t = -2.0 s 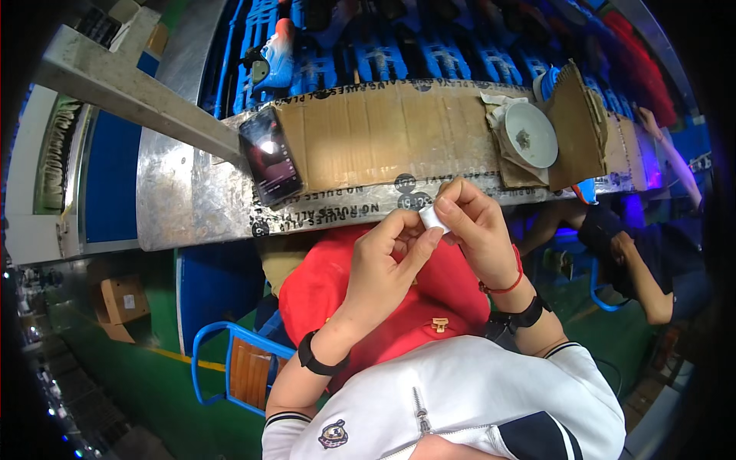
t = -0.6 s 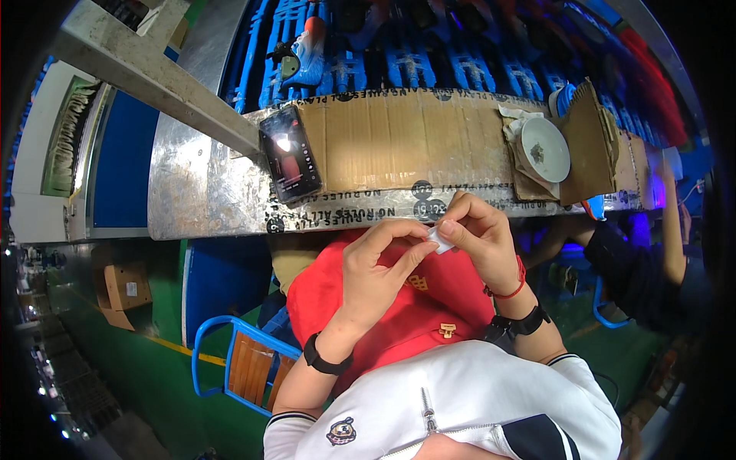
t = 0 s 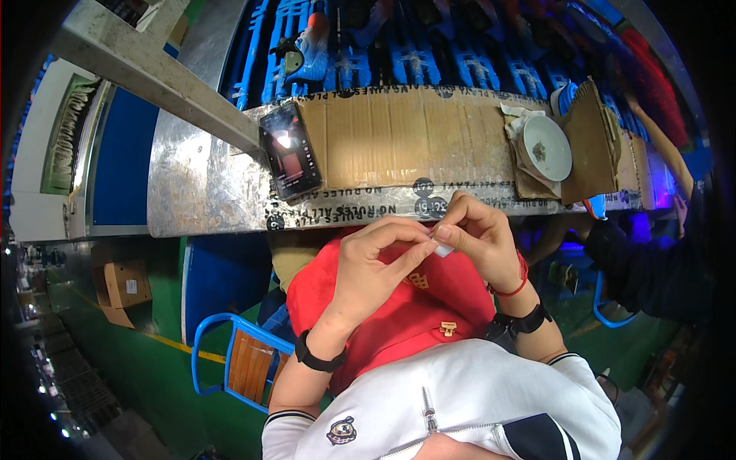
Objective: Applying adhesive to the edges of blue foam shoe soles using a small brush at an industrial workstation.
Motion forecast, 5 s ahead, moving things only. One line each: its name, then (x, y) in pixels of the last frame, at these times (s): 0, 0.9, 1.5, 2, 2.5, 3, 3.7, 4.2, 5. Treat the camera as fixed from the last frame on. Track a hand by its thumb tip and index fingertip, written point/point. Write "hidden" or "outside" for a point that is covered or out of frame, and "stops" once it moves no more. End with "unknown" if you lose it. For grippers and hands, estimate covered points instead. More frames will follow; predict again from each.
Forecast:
small folded white cloth: (442, 246) (436, 242) (457, 238) (478, 239) (461, 246) (460, 248) (470, 248) (450, 248) (446, 245)
metal bulldog clip: hidden hidden hidden (601, 169) (583, 163) (584, 135) (589, 129) (592, 125) (582, 138)
left hand: (430, 248)/(427, 242) (430, 240)/(430, 233) (447, 233)/(447, 223) (467, 235)/(469, 225) (454, 246)/(452, 235) (452, 245)/(454, 237) (461, 249)/(462, 237) (445, 249)/(445, 239) (439, 246)/(438, 236)
right hand: (440, 231)/(442, 234) (437, 224)/(437, 226) (466, 222)/(465, 228) (615, 174)/(614, 173) (592, 169)/(594, 165) (591, 147)/(592, 133) (597, 139)/(601, 134) (597, 138)/(602, 128) (592, 139)/(591, 135)

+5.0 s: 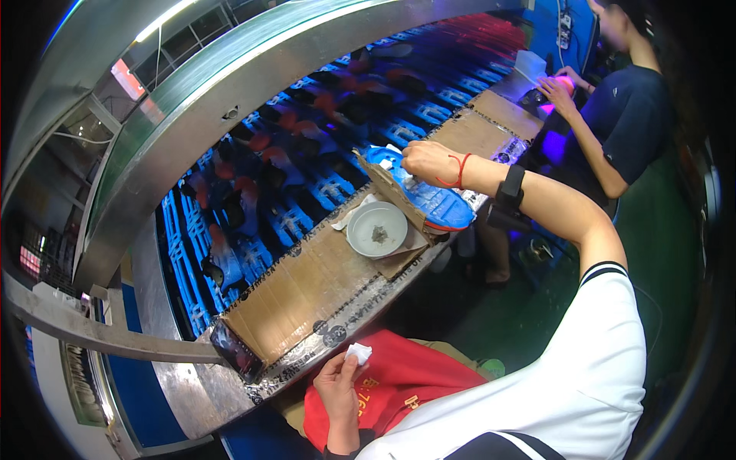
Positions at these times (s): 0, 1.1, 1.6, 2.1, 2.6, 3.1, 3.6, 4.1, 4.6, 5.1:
small folded white cloth: (359, 353) (357, 354) (371, 347) (370, 347) (355, 348) (347, 360) (350, 355) (354, 357) (372, 345) (370, 348)
metal bulldog clip: (409, 179) (407, 181) (413, 157) (449, 173) (439, 141) (431, 185) (427, 191) (427, 199) (437, 211) (448, 224)
left hand: (351, 357)/(351, 351) (350, 359)/(349, 352) (362, 354)/(362, 346) (363, 353)/(364, 344) (348, 355)/(349, 345) (339, 365)/(340, 356) (342, 360)/(342, 353) (346, 361)/(347, 355) (361, 352)/(364, 343) (362, 354)/(364, 344)
right hand: (416, 170)/(414, 169) (420, 176)/(415, 166) (429, 156)/(429, 155) (446, 162)/(441, 158) (451, 139)/(448, 131) (437, 188)/(434, 174) (438, 189)/(431, 176) (442, 200)/(439, 197) (458, 201)/(458, 197) (465, 222)/(461, 219)

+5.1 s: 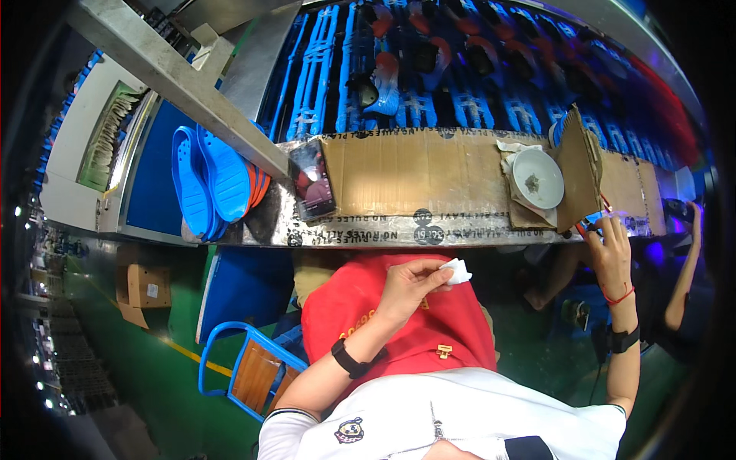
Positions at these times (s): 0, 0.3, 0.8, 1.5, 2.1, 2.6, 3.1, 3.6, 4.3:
small folded white cloth: (455, 271) (456, 272) (457, 272) (455, 274) (456, 275) (457, 277) (456, 277) (441, 278) (441, 279)
left hand: (447, 272)/(451, 264) (447, 272)/(450, 266) (446, 272)/(450, 266) (446, 273)/(450, 266) (446, 274)/(452, 268) (447, 275)/(452, 269) (446, 276)/(451, 271) (431, 277)/(435, 271) (432, 278)/(436, 273)

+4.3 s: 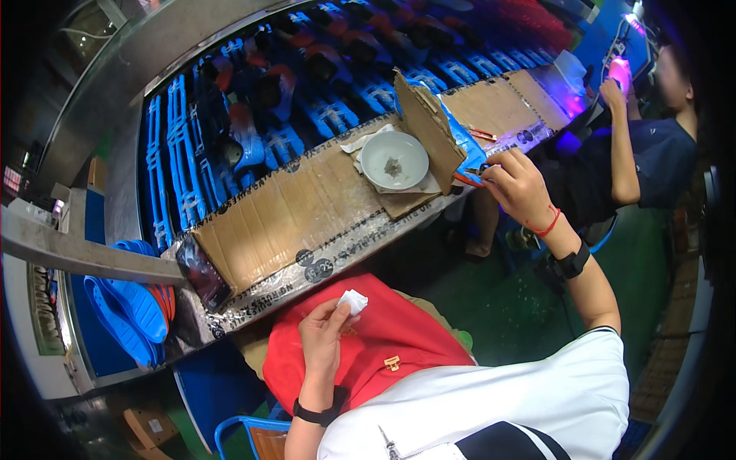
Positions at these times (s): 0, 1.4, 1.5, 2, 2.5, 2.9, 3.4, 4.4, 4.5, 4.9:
metal bulldog clip: (478, 175) (481, 184) (477, 185) (483, 186) (498, 187) (498, 192) (486, 189) (498, 195) (511, 187) (470, 196)
right hand: (490, 182)/(493, 177) (502, 196)/(499, 191) (501, 199)/(496, 192) (502, 189)/(502, 184) (508, 176)/(510, 177) (507, 184)/(512, 182) (497, 198)/(500, 193) (508, 190)/(513, 190) (523, 181)/(525, 180) (502, 196)/(481, 169)

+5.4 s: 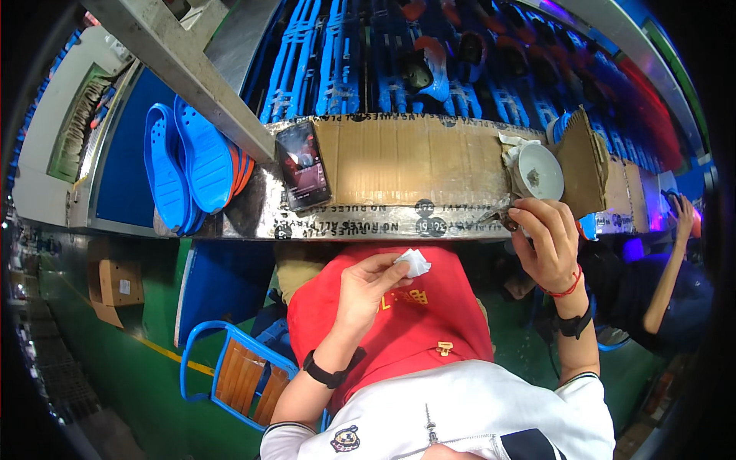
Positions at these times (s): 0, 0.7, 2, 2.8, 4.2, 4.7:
small folded white cloth: (413, 263) (409, 264) (421, 263) (422, 255) stops
metal bulldog clip: (497, 216) (480, 216) (442, 264) (439, 261) stops
left hand: (402, 265)/(406, 257) (397, 266)/(401, 257) (409, 264)/(412, 253) (417, 258)/(416, 248) (420, 252)/(414, 243) (419, 250)/(421, 244)
right hand: (522, 227)/(518, 211) (499, 228)/(506, 217) (457, 264)/(454, 256) (456, 263)/(454, 256) (455, 258)/(456, 249) (454, 258)/(453, 250)

